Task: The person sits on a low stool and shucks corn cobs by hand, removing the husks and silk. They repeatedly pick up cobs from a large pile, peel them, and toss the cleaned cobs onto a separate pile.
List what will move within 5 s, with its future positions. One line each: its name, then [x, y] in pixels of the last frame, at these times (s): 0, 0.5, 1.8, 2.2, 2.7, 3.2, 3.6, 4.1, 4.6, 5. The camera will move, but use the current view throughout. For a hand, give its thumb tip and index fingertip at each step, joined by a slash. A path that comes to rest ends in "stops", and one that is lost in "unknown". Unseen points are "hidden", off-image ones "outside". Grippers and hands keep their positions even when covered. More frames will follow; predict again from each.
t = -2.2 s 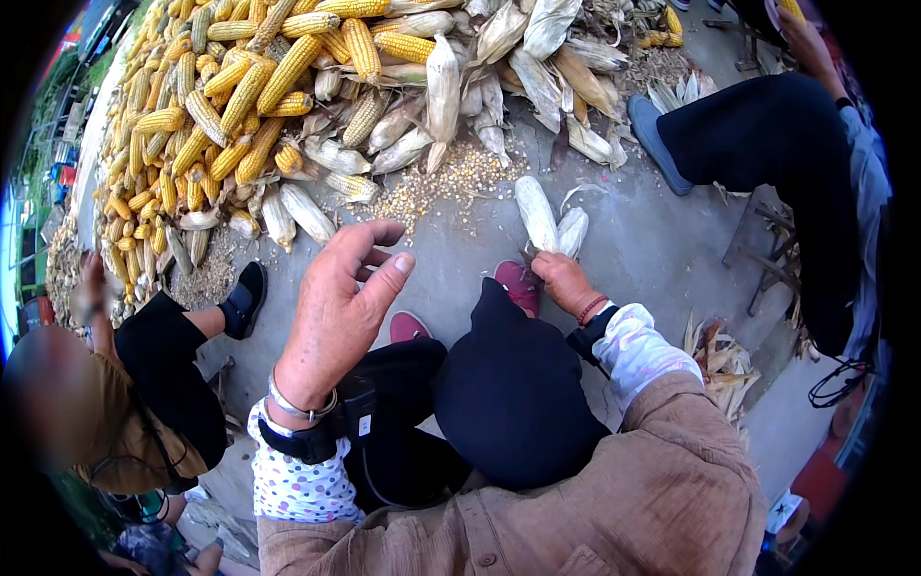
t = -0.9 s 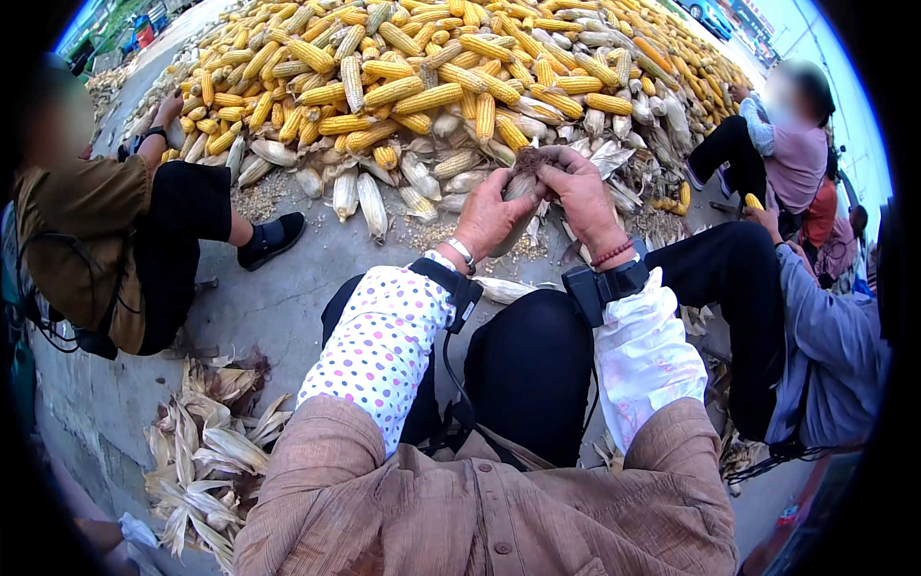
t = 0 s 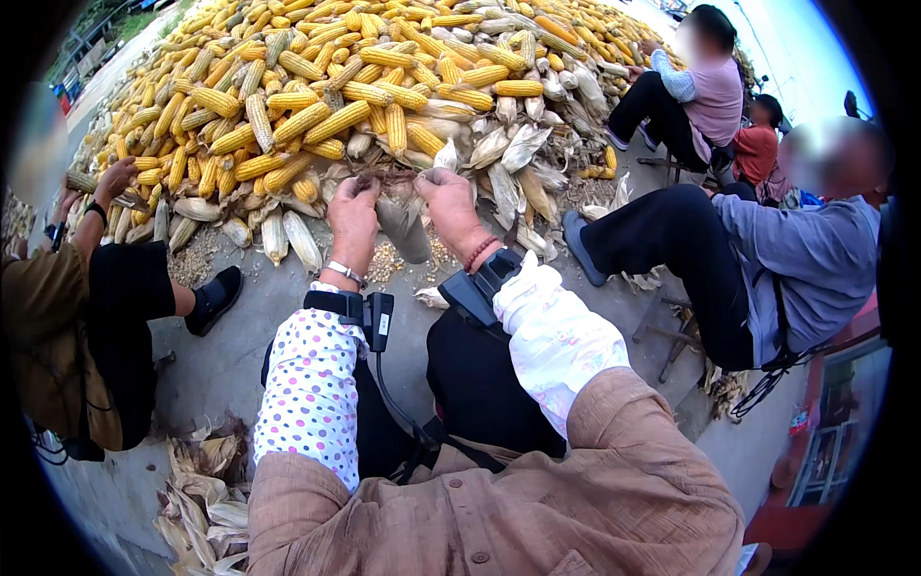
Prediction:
pale corn cob with dark silk: [401, 219] [360, 202] [364, 211] [368, 204] [362, 208] [355, 207] [371, 194] [409, 187] [448, 186] [417, 182]
left hand: [377, 178]/[378, 172] [293, 184]/[303, 185] [316, 181]/[328, 187] [323, 180]/[336, 185] [313, 189]/[326, 190] [311, 191]/[321, 191] [320, 187]/[336, 181] [310, 197]/[330, 193] [293, 208]/[309, 212] [405, 228]/[398, 194]
right hand: [417, 179]/[415, 182] [481, 185]/[477, 181] [373, 234]/[366, 187] [378, 224]/[370, 183] [382, 223]/[366, 188] [371, 234]/[366, 189] [368, 231]/[371, 182] [414, 174]/[412, 161] [489, 158]/[477, 153] [408, 176]/[427, 161]

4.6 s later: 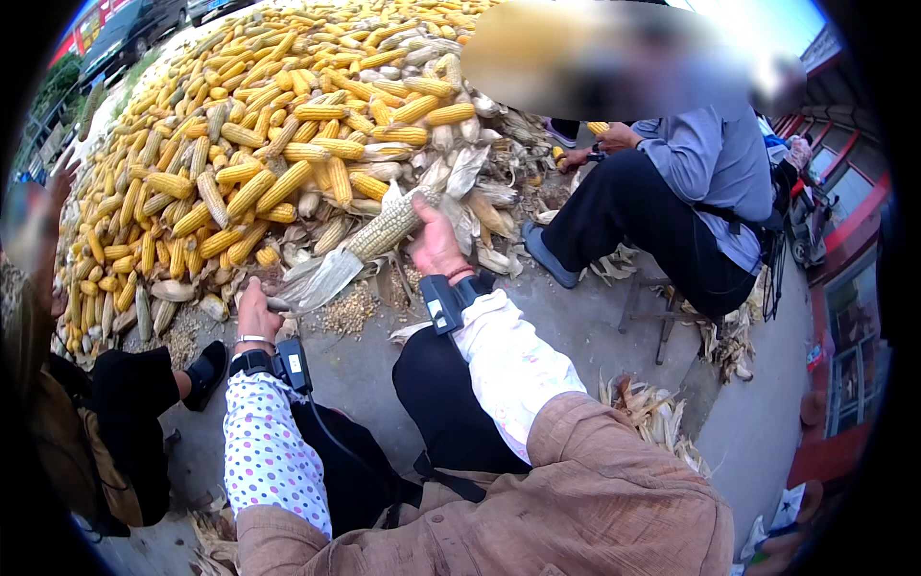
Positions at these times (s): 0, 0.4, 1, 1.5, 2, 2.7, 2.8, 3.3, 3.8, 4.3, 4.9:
pale corn cob with dark silk: [390, 226] [357, 229] [315, 239] [298, 234] [310, 225] [299, 226] [296, 226] [290, 254] [296, 241] [279, 248] [312, 249]
left hand: [254, 276]/[270, 277] [355, 275]/[345, 244] [331, 246]/[323, 241] [301, 231]/[297, 231] [320, 226]/[311, 220] [294, 220]/[296, 215] [291, 219]/[295, 218] [262, 244]/[289, 230] [282, 225]/[301, 230] [258, 228]/[278, 227] [297, 223]/[316, 226]
right hand: [419, 191]/[408, 189] [345, 226]/[362, 207] [341, 250]/[341, 242] [377, 242]/[379, 237] [347, 259]/[345, 228] [335, 266]/[332, 234] [330, 271]/[327, 241] [336, 269]/[332, 257] [348, 276]/[334, 268] [520, 282]/[508, 273] [542, 345]/[543, 333]

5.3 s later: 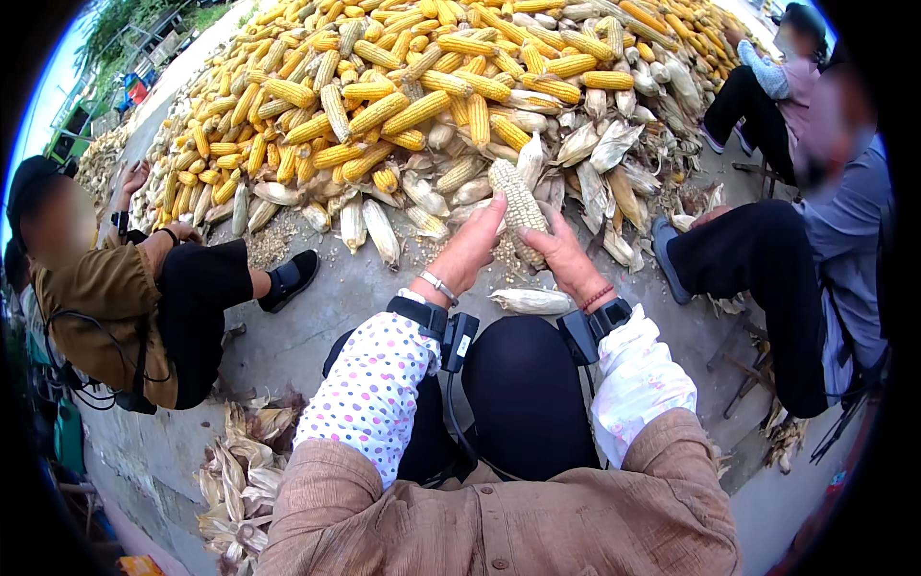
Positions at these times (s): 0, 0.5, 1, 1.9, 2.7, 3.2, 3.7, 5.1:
pale corn cob with dark silk: [518, 206] [584, 334] hidden hidden hidden hidden hidden hidden
pale corn cob with white husk: [532, 301] [532, 301] [532, 301] [556, 232] [523, 196] [509, 209] [507, 216] [493, 187]
left hand: [499, 193]/[503, 206] [477, 195]/[473, 197] [474, 212]/[464, 206] [495, 222]/[487, 218] [523, 192]/[496, 180] [490, 185]/[493, 182] [471, 184]/[471, 186] [475, 172]/[478, 173]
right hand: [525, 228]/[532, 201] [568, 319]/[566, 325] [518, 243]/[517, 228] [547, 241]/[564, 217] [516, 224]/[538, 180] [499, 214]/[511, 178] [534, 186]/[533, 185] [626, 193]/[624, 184]

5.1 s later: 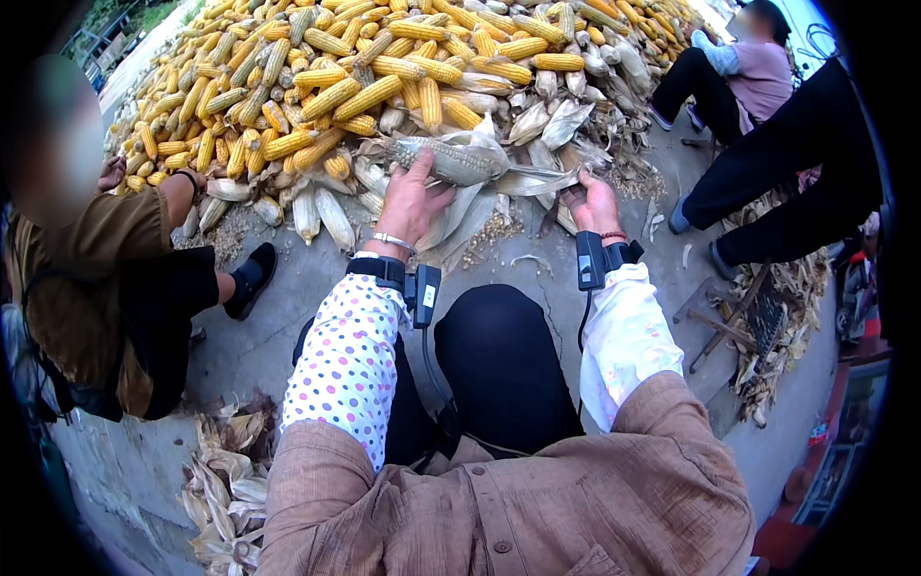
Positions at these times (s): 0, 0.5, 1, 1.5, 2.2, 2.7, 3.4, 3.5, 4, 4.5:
pale corn cob with white husk: [449, 161] [436, 155] [442, 161] [448, 167] [433, 158] [453, 170] [434, 163] [435, 161] [452, 133] [443, 137]
left hand: [429, 149]/[431, 151] [436, 147]/[429, 145] [427, 147]/[437, 147] [431, 154]/[430, 152] [452, 161]/[425, 147] [470, 175]/[446, 149] [430, 151]/[409, 146] [439, 153]/[418, 145] [457, 162]/[451, 153] [460, 174]/[437, 158]
right hand: [580, 166]/[577, 158] [473, 176]/[484, 146] [482, 164]/[481, 157] [508, 157]/[501, 155] [465, 157]/[477, 127] [476, 143]/[470, 131] [503, 163]/[509, 128] [462, 185]/[464, 142] [459, 173]/[462, 144] [455, 170]/[473, 129]

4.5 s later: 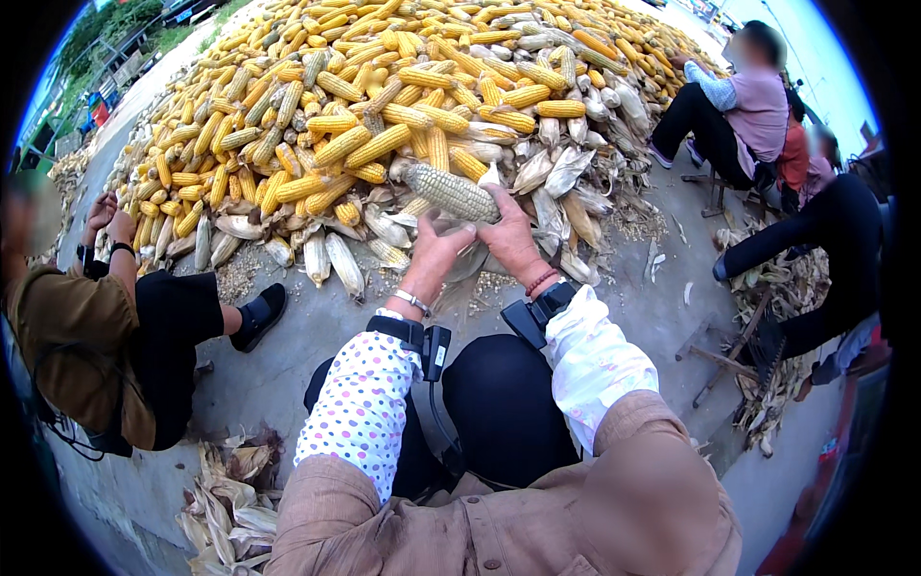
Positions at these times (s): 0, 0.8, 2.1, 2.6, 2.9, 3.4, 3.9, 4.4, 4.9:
pale corn cob with white husk: [452, 193] [408, 206] [420, 223] [460, 226] [499, 300] [513, 212] hidden hidden hidden
left hand: [468, 229]/[446, 212] [400, 189]/[410, 183] [411, 202]/[415, 204] [453, 215]/[462, 220] [433, 232]/[430, 241] [437, 233]/[432, 232] [451, 250]/[443, 245] [444, 265]/[436, 260] [439, 279]/[434, 275]
right hand: [463, 226]/[480, 185] [452, 235]/[455, 219] [636, 467]/[640, 460] [467, 259]/[474, 218] [501, 298]/[501, 297] [534, 209]/[530, 211] [512, 276]/[513, 269] [537, 358]/[537, 359] [516, 269]/[525, 271]

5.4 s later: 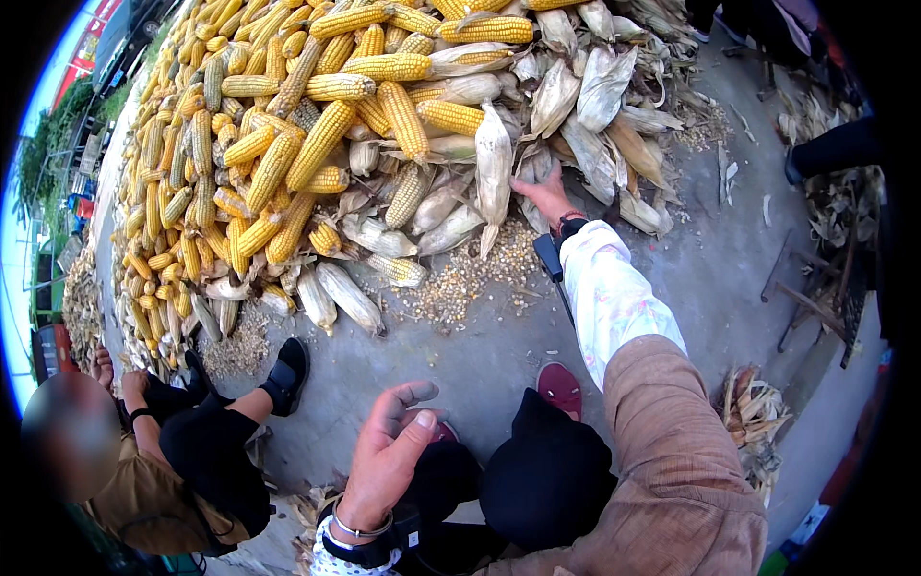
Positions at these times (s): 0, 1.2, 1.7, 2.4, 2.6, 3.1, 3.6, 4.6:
corn ear in greyish husk: [534, 184] [597, 201] [649, 209] stops
corn ear in cream husk: [554, 98] [554, 98] [561, 88] [607, 138] [603, 133] [601, 133] [592, 249] [564, 277]
corn ear in loose white husk: [604, 86] [604, 86] [604, 86] [604, 86] [604, 86] [604, 86] [604, 86] [605, 263]
left hand: [430, 414]/[431, 390] [443, 432]/[444, 407] [450, 422]/[449, 400] [429, 432]/[431, 407] [435, 440]/[436, 414] unknown
right hand: [514, 182]/[553, 164] [613, 218]/[629, 214] [557, 144]/[536, 121] [620, 191]/[604, 167] [589, 195]/[579, 174] [583, 189]/[583, 184] [583, 315]/[578, 301] [563, 302]/[581, 276]

